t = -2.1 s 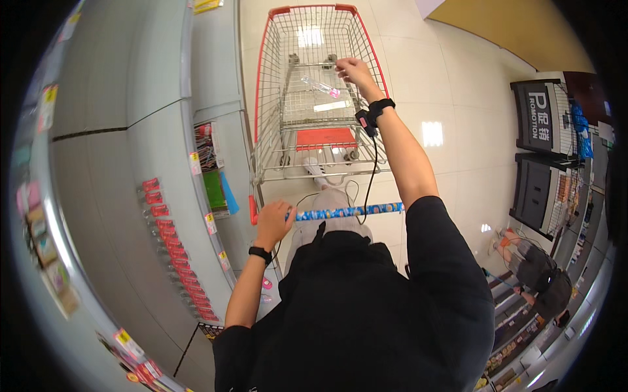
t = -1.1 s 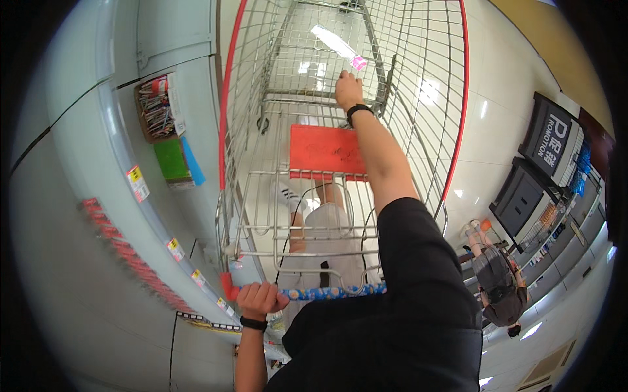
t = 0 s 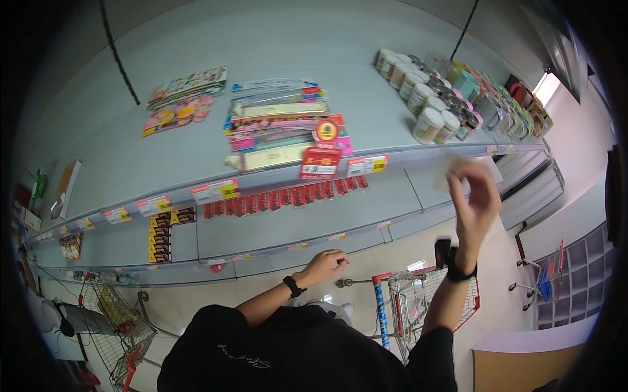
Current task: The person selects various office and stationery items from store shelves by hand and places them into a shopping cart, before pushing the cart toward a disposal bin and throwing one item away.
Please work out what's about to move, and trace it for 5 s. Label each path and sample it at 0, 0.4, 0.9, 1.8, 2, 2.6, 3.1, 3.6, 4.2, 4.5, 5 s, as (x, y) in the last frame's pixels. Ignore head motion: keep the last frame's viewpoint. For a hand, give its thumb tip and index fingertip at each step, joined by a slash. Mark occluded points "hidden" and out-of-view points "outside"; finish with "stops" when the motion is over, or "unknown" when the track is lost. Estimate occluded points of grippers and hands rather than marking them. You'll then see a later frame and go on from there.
metal shopping cart with red trim and blue handle: (424, 306) (424, 306) (424, 306) (424, 306) (424, 306) (428, 290) (440, 290) (449, 302) (427, 307) stops
slim clear stationery packet: (447, 176) (266, 88) (256, 82) hidden hidden hidden hidden hidden hidden hidden hidden
slim clear stationery packet with pink end: (411, 291) (411, 291) (411, 291) (411, 291) (411, 291) (411, 291) (412, 294) (439, 270) (464, 228) (456, 241) (297, 109)
left hand: (345, 263)/(346, 260) (293, 262)/(295, 260) (324, 263)/(325, 262) (393, 251)/(389, 251) (380, 257)/(375, 259) (399, 295)/(394, 292) (403, 299)/(394, 292) (398, 293)/(395, 292) (362, 271)/(359, 273) (331, 281)/(332, 279) (315, 293)/(316, 290)
right hand: (450, 177)/(459, 172) (282, 81)/(277, 78) (371, 80)/(371, 71) (463, 298)/(461, 297) (433, 296)/(430, 297) (409, 293)/(410, 292) (416, 298)/(415, 298) (439, 288)/(441, 285) (466, 266)/(472, 262) (463, 246)/(470, 244) (323, 117)/(323, 113)

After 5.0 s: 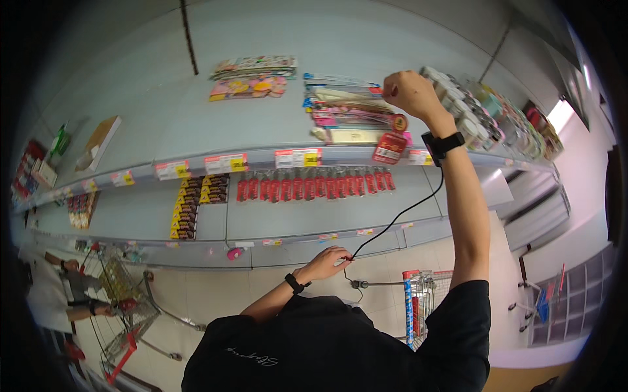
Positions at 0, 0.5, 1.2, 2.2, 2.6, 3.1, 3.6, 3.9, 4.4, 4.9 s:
metal shopping cart with red trim and blue handle: (428, 304) (428, 304) (434, 317) (440, 308) (428, 354) (415, 391) outside outside outside outside
left hand: (349, 262)/(350, 259) (350, 261)/(352, 259) (396, 312)/(407, 309) (396, 276)/(397, 272) (411, 308)/(412, 306) (433, 340)/(434, 339) (418, 373)/(418, 372) outside outside outside
right hand: (391, 95)/(390, 92) (488, 209)/(486, 206) (408, 336)/(401, 344) (400, 343)/(389, 349) (383, 368)/(371, 370) (382, 384)/(372, 381) outside/(350, 391) outside outside outside

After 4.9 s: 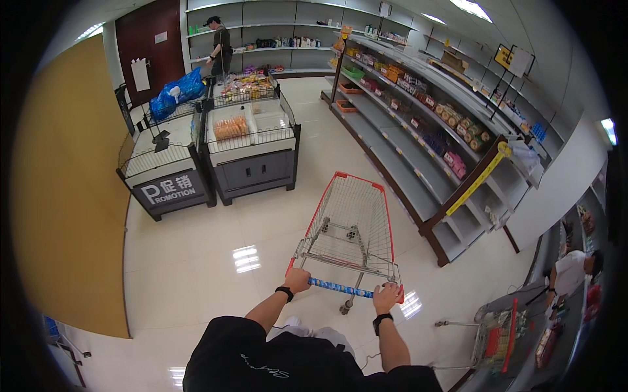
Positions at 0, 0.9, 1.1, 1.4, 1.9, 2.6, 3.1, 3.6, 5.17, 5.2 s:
metal shopping cart with red trim and blue handle: (348, 233) (362, 152) (359, 141) (357, 127) (352, 108) (338, 89) (328, 79) (319, 68) (281, 55) (280, 56)
left hand: (307, 280)/(304, 278) (345, 192)/(335, 194) (348, 179)/(338, 181) (355, 160)/(347, 161) (357, 133)/(351, 134) (340, 108)/(334, 110) (332, 95)/(327, 97) (321, 82)/(316, 83) (295, 62)/(292, 63) (294, 62)/(291, 63)
right hand: (381, 285)/(384, 285) (380, 195)/(386, 196) (380, 180)/(385, 181) (384, 165)/(389, 165) (382, 137)/(386, 136) (360, 108)/(362, 107) (353, 98)/(354, 97) (339, 84)/(341, 83) (302, 60)/(303, 60) (301, 60)/(302, 60)

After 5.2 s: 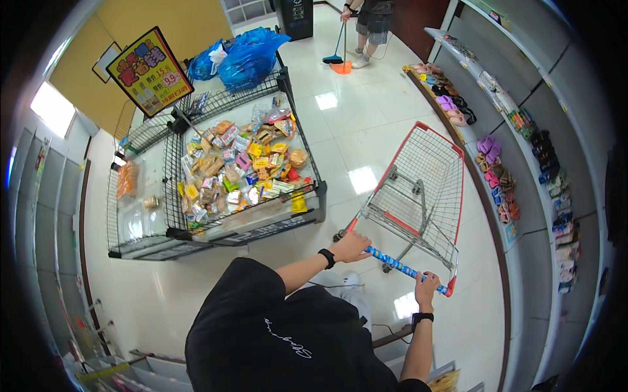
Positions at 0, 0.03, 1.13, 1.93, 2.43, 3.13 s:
metal shopping cart with red trim and blue handle: (412, 204) (413, 202) (393, 108) (404, 80) (393, 77) (353, 42)
left hand: (369, 255)/(364, 246) (371, 252)/(366, 244) (400, 162)/(390, 162) (422, 130)/(419, 127) (346, 116)/(344, 117) (293, 113)/(293, 115)
right hand: (418, 274)/(425, 274) (420, 271)/(427, 270) (434, 154)/(438, 152) (424, 123)/(429, 126) (438, 122)/(445, 121) (277, 42)/(276, 41)

